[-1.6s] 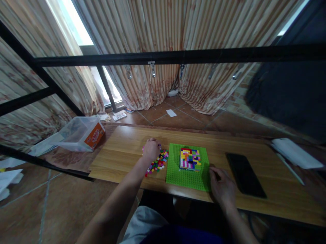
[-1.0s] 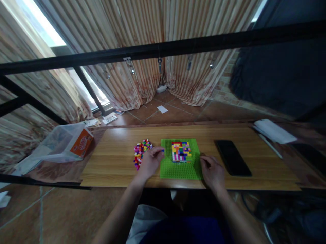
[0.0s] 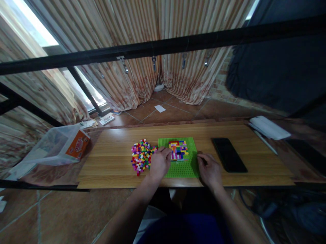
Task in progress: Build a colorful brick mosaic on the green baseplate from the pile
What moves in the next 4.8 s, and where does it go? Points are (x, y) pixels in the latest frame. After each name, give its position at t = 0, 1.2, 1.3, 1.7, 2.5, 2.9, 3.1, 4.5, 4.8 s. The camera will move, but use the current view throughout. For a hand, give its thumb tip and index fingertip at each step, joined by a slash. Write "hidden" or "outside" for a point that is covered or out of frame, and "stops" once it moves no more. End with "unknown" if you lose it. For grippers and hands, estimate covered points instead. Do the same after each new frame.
small pale brick: hidden hidden hidden hidden hidden (148, 148) (158, 151) (174, 152) hidden
left hand: (169, 153)/(174, 154) (140, 160)/(143, 155) (138, 159)/(141, 153) (141, 157)/(144, 154) (148, 153)/(150, 153) (148, 152)/(151, 151) (159, 156)/(161, 153) (174, 154)/(177, 155) (173, 155)/(176, 156)

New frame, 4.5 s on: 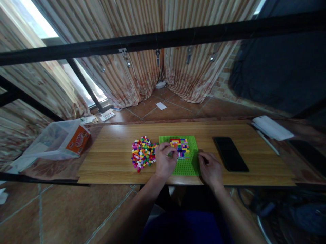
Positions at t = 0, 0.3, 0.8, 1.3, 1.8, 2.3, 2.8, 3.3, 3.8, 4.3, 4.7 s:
small pink brick: hidden hidden (139, 171) (139, 171) (137, 170) (135, 168) (134, 167) (146, 153) (156, 151) (173, 151) (174, 151)
left hand: (175, 151)/(178, 152) (174, 152)/(177, 153) (173, 148)/(171, 144) (176, 150)/(171, 142) (147, 168)/(147, 162) (140, 172)/(138, 167) (133, 169)/(137, 168) (145, 156)/(149, 154) (155, 154)/(158, 152) (172, 152)/(176, 152) (173, 152)/(176, 153)

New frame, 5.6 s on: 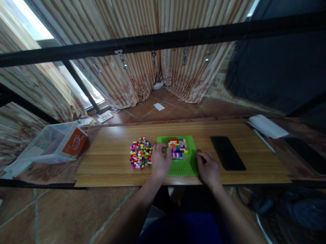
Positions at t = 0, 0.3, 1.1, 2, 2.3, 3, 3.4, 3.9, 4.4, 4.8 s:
small red brick: hidden hidden hidden (164, 155) (170, 152) (172, 152) hidden hidden hidden hidden
left hand: (169, 148)/(168, 148) (172, 148)/(170, 145) (154, 160)/(155, 154) (163, 158)/(166, 158) (169, 155)/(172, 154) (169, 155)/(171, 149) (171, 150)/(170, 148) (171, 150)/(171, 148) (143, 157)/(145, 152) (141, 159)/(144, 153)

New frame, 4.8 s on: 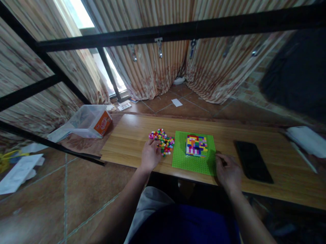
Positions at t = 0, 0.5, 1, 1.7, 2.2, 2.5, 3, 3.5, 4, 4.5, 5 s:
small orange-red brick: hidden hidden hidden hidden hidden hidden hidden (162, 141) (162, 141) (185, 148) (186, 148)
left hand: (158, 147)/(161, 143) (161, 144)/(163, 146) (185, 147)/(188, 147) (188, 147)/(189, 146) (188, 147)/(189, 148) (168, 144)/(171, 143) (156, 141)/(159, 142) (161, 143)/(164, 143) (162, 142)/(165, 142) (185, 149)/(187, 149) (185, 149)/(188, 148)

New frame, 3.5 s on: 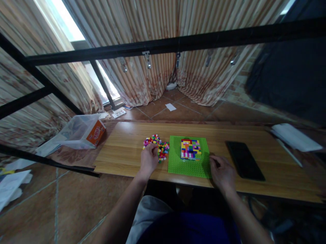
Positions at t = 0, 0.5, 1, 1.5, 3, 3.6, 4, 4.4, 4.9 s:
small orange-red brick: (157, 147) (157, 147) (180, 153) (181, 152) (182, 152) (183, 151) (183, 152) hidden hidden
left hand: (156, 149)/(159, 149) (157, 149)/(160, 148) (179, 154)/(182, 154) (180, 154)/(183, 153) (183, 153)/(183, 151) (183, 153)/(184, 151) (183, 153)/(184, 152) (182, 156)/(183, 155) (151, 163)/(152, 159)

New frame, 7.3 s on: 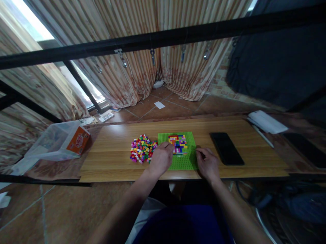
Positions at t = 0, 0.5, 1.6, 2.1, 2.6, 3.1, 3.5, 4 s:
right hand: (198, 151)/(195, 151) (198, 151)/(194, 151) (198, 152)/(195, 151) (198, 152)/(195, 151) (198, 152)/(195, 152) (195, 152)/(194, 151) (194, 154)/(194, 151) (167, 155)/(164, 154)

